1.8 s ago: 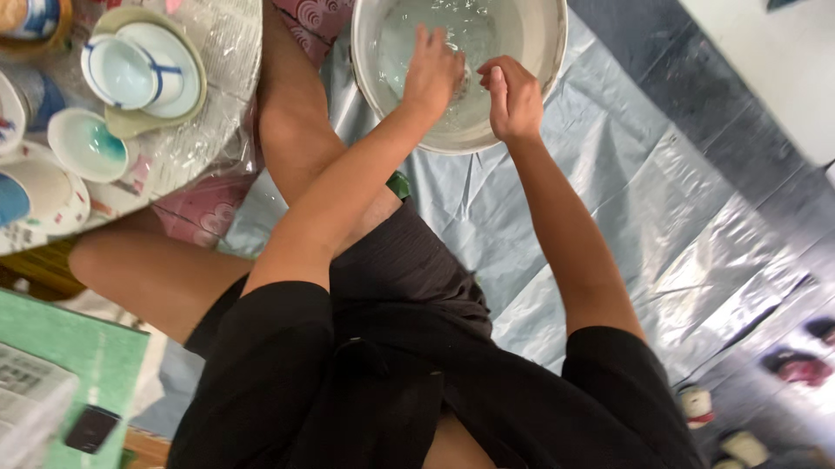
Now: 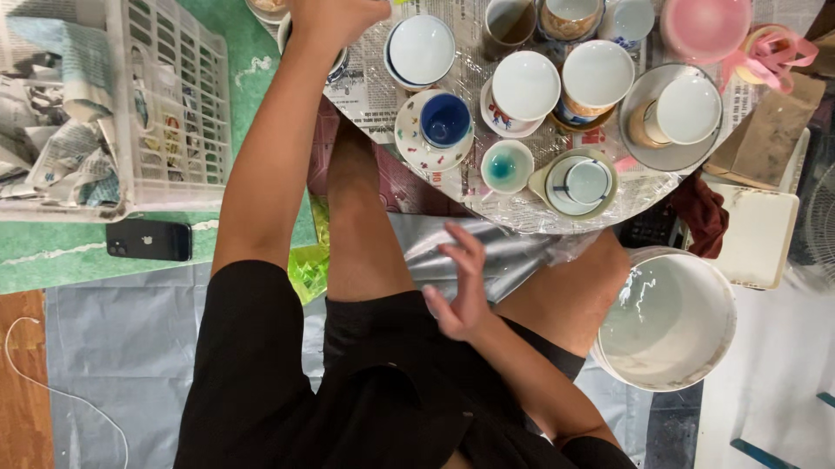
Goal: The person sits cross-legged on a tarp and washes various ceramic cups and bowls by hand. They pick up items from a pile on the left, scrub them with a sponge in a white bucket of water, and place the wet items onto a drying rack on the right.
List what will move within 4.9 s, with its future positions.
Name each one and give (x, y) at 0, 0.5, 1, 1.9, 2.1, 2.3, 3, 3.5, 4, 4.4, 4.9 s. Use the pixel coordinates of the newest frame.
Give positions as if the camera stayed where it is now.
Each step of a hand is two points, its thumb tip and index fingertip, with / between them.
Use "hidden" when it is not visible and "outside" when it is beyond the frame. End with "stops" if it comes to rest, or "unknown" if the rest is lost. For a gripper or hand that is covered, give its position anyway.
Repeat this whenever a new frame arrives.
white teacup with blue pattern: hidden hidden hidden outside outside outside (631, 275) (667, 399) (644, 302) (610, 283) (655, 313)
small white cup: hidden hidden (384, 11) (399, 1) (399, 1) (399, 1) (399, 1) hidden hidden hidden hidden
right hand: (431, 283)/(448, 244) (424, 274)/(438, 234) (427, 271)/(439, 233) (425, 269)/(442, 226) (423, 265)/(441, 223) (427, 262)/(444, 220) (549, 302)/(643, 284) (638, 385)/(682, 387) (627, 301)/(661, 301) (589, 286)/(628, 283) (629, 309)/(672, 302)

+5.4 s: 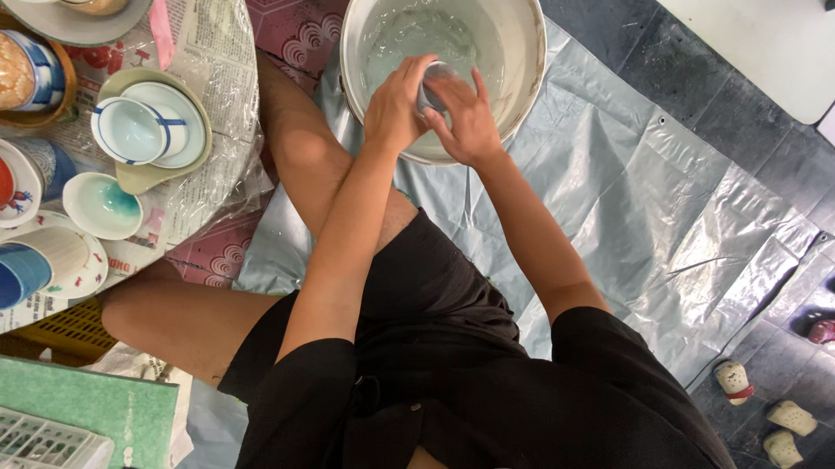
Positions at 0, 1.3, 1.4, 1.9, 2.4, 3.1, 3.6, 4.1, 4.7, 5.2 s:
white teacup with blue pattern: (436, 89) (435, 86) (433, 90) (423, 90) (428, 86) (420, 62) (459, 71) (456, 73) (450, 77) (453, 80)
left hand: (433, 113)/(433, 58) (431, 109)/(429, 60) (431, 113)/(430, 61) (422, 121)/(414, 66) (445, 83)/(411, 88) (429, 88)/(402, 40) (461, 97)/(457, 41) (460, 97)/(453, 46) (451, 101)/(448, 47) (456, 108)/(452, 50)
right hand: (427, 113)/(429, 83) (431, 114)/(424, 93) (440, 118)/(430, 100) (482, 77)/(466, 71) (480, 84)/(466, 81) (468, 94)/(466, 86) (459, 98)/(457, 70) (446, 105)/(455, 83) (441, 111)/(443, 88) (447, 112)/(446, 91)

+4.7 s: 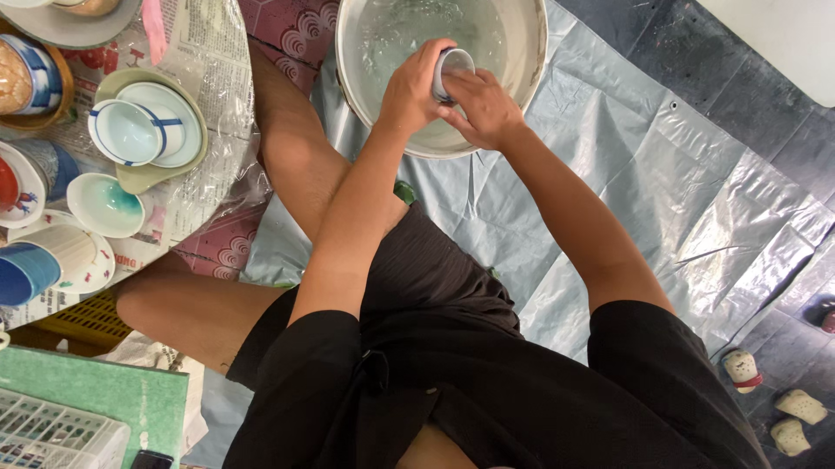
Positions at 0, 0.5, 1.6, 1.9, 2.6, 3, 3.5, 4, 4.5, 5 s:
white teacup with blue pattern: (451, 74) (454, 78) (426, 77) (442, 64) (468, 66) (465, 63) (467, 69) (443, 62) (441, 78) (457, 48)
left hand: (452, 99)/(450, 44) (456, 106)/(454, 47) (420, 101)/(412, 44) (437, 90)/(434, 40) (460, 93)/(464, 35) (462, 93)/(461, 36) (465, 94)/(463, 37) (440, 88)/(439, 36) (431, 103)/(420, 57) (458, 79)/(450, 26)
right hand: (441, 109)/(444, 85) (447, 111)/(447, 89) (473, 88)/(468, 79) (479, 89)/(473, 75) (455, 98)/(457, 74) (454, 96)/(459, 75) (457, 100)/(457, 76) (489, 70)/(478, 59) (485, 73)/(476, 65) (483, 77)/(475, 63)

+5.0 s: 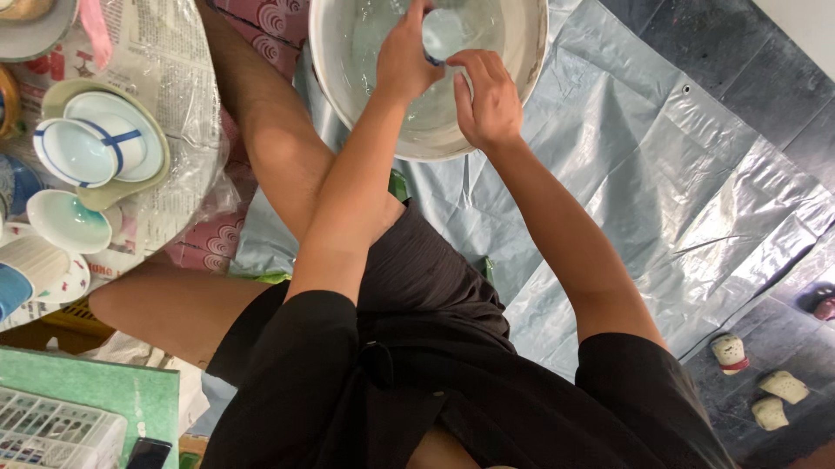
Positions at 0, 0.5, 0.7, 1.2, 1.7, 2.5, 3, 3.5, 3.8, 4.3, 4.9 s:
white teacup with blue pattern: (441, 35) (441, 53) (447, 63) (444, 60) (442, 61) (422, 69) (430, 36) (458, 50) (456, 49) (453, 57) (439, 68)
left hand: (442, 68)/(432, 10) (450, 85)/(432, 22) (447, 85)/(439, 30) (445, 87)/(436, 29) (441, 81)/(435, 28) (403, 76)/(401, 50) (426, 70)/(419, 7) (453, 79)/(453, 18) (453, 83)/(450, 22) (451, 85)/(448, 27) (430, 73)/(428, 43)
right hand: (461, 77)/(452, 61) (449, 99)/(442, 65) (436, 100)/(443, 66) (432, 98)/(440, 70) (430, 98)/(434, 74) (468, 68)/(462, 63) (467, 75)/(463, 64) (446, 85)/(451, 52) (449, 88)/(453, 68) (472, 70)/(467, 70) (479, 56)/(471, 54)

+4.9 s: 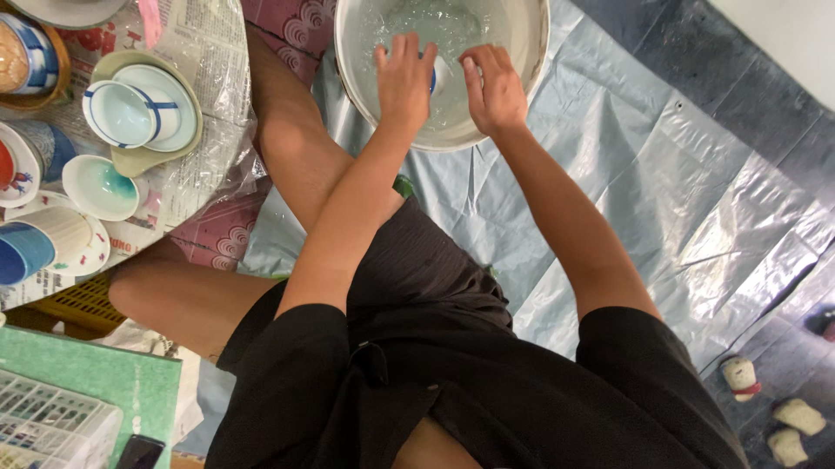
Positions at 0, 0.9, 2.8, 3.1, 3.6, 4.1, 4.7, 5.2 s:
white teacup with blue pattern: (434, 74) (423, 49) hidden hidden hidden hidden hidden hidden
tall blue cup: (22, 251) (22, 251) (22, 251) outside outside outside (261, 236) (450, 107)
left hand: (425, 79)/(424, 51) (429, 82)/(403, 18) outside (79, 222)/outside (43, 213)/outside (25, 252)/outside (271, 302)/(194, 259) (355, 103)/(344, 66)
right hand: (471, 59)/(464, 58) (469, 58)/(464, 51) (189, 299)/(142, 273) (200, 296)/(154, 270) (211, 290)/(170, 263) (210, 281)/(163, 242) (291, 239)/(288, 173) (448, 122)/(441, 80)

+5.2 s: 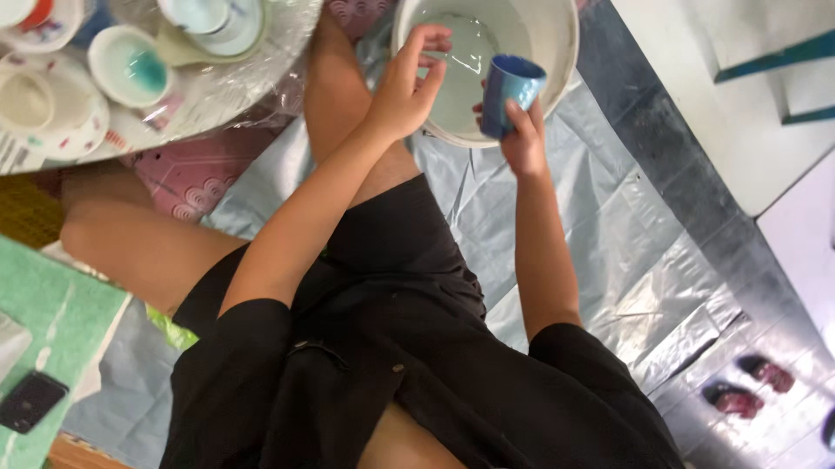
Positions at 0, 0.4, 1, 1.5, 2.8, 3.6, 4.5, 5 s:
tall blue cup: (511, 96) (485, 73) (474, 62) (483, 67) (477, 71) (449, 89) (449, 68) (495, 70)
left hand: (443, 66)/(446, 32) (454, 81)/(466, 47) (449, 86)/(471, 40) (476, 97)/(480, 34) (461, 103)/(473, 39) (449, 111)/(433, 74) (439, 93)/(445, 49) (491, 93)/(499, 44)
right hand: (511, 105)/(504, 76) (469, 94)/(501, 60) (462, 93)/(482, 44) (463, 98)/(489, 41) (504, 89)/(489, 90) (522, 85)/(508, 91) (516, 85)/(510, 91) (502, 92)/(500, 73)

